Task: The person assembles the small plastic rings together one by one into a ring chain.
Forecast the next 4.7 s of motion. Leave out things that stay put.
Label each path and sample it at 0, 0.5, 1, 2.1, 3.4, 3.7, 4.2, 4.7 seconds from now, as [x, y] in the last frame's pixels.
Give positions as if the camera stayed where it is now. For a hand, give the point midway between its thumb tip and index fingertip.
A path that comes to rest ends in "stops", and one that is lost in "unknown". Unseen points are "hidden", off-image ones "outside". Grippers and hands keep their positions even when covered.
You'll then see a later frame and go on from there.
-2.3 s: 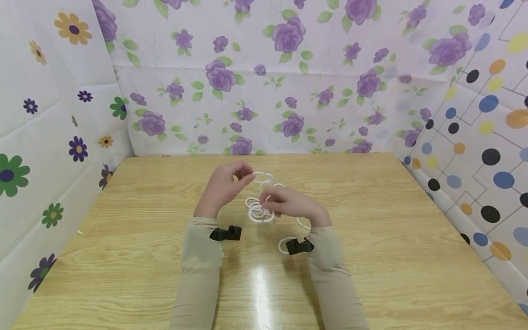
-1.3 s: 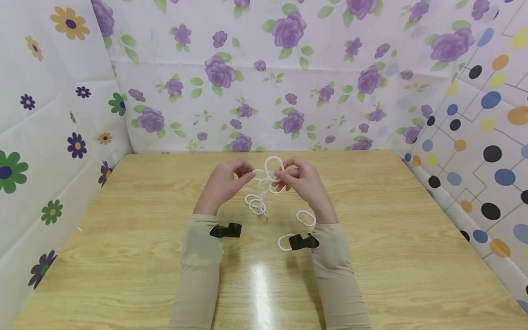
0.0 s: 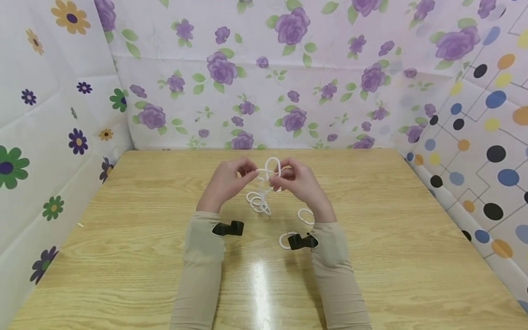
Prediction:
white plastic ring chain: [260, 193] [260, 195] [261, 205] [260, 201] [261, 202] [262, 205] stops
white plastic ring: [272, 170] [269, 172] [269, 182] [256, 168] [260, 176] [263, 178] [270, 180] [269, 180]
left hand: [256, 172] [256, 173] [263, 178] [250, 169] [257, 174] [261, 176] [266, 181] [265, 182]
right hand: [270, 175] [269, 176] [274, 173] [271, 193] [279, 178] [279, 179] [281, 177] [285, 171]

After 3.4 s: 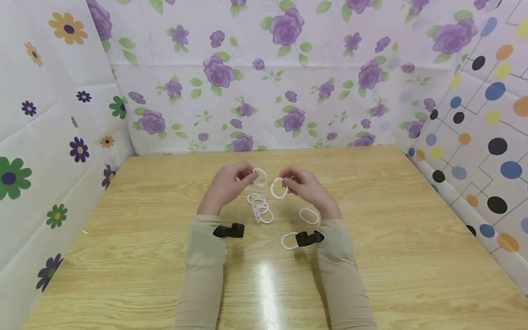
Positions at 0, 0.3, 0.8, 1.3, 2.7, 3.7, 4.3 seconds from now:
white plastic ring: [258, 177] [262, 179] [269, 181] [268, 181] [274, 185] hidden hidden
white plastic ring: [280, 188] [278, 190] [278, 187] [280, 179] [276, 176] [271, 186] [269, 188]
left hand: [255, 175] [259, 177] [265, 182] [264, 183] [264, 178] [261, 184] [261, 186]
right hand: [278, 179] [278, 179] [280, 178] [283, 171] [281, 172] [290, 201] [305, 211]

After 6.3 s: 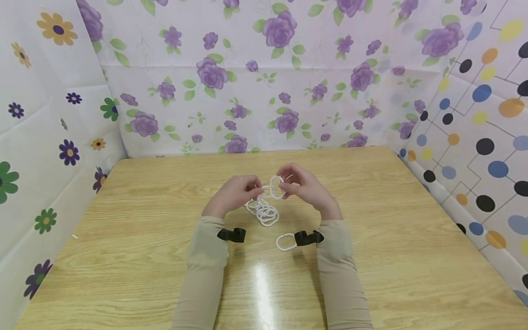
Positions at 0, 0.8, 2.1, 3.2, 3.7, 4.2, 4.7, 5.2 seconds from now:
white plastic ring: [277, 187] [273, 189] [269, 183] [266, 189] stops
right hand: [275, 180] [271, 182] [270, 180] [270, 194] [270, 198] [270, 205] [282, 221] [283, 231]

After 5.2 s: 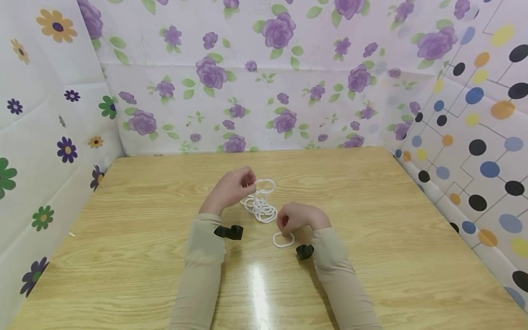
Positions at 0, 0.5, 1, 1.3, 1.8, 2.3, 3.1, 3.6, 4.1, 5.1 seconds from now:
white plastic ring: [284, 239] [275, 216] [278, 200] [286, 205] [281, 195] [268, 193] [272, 194] [272, 194] [270, 193] [271, 188]
right hand: [281, 230] [275, 211] [278, 196] [283, 196] [276, 184] [264, 182] [268, 184] stops

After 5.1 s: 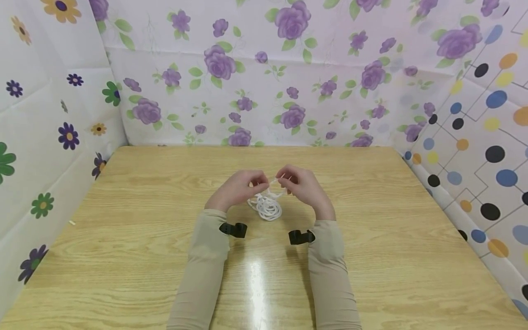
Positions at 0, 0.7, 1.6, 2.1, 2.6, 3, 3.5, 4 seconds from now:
white plastic ring chain: [266, 206] [267, 206] [250, 197] [244, 196] stops
white plastic ring: hidden hidden [283, 201] [292, 199] stops
white plastic ring: hidden hidden [296, 205] [308, 199] [306, 194] [308, 192] [307, 195] [305, 200]
white plastic ring: [271, 192] [276, 194] [301, 196] [318, 193] [322, 194] [324, 191] [323, 195] [319, 200]
white plastic ring: [277, 187] [287, 186] [315, 191] [335, 191] [339, 190] [341, 189] [339, 192] [331, 197]
left hand: [265, 186] [252, 188] [216, 191] [202, 190] [193, 191] [190, 192] [195, 191] [189, 182]
right hand: [275, 179] [287, 178] [313, 184] [335, 183] [341, 182] [342, 182] [339, 186] [342, 188]

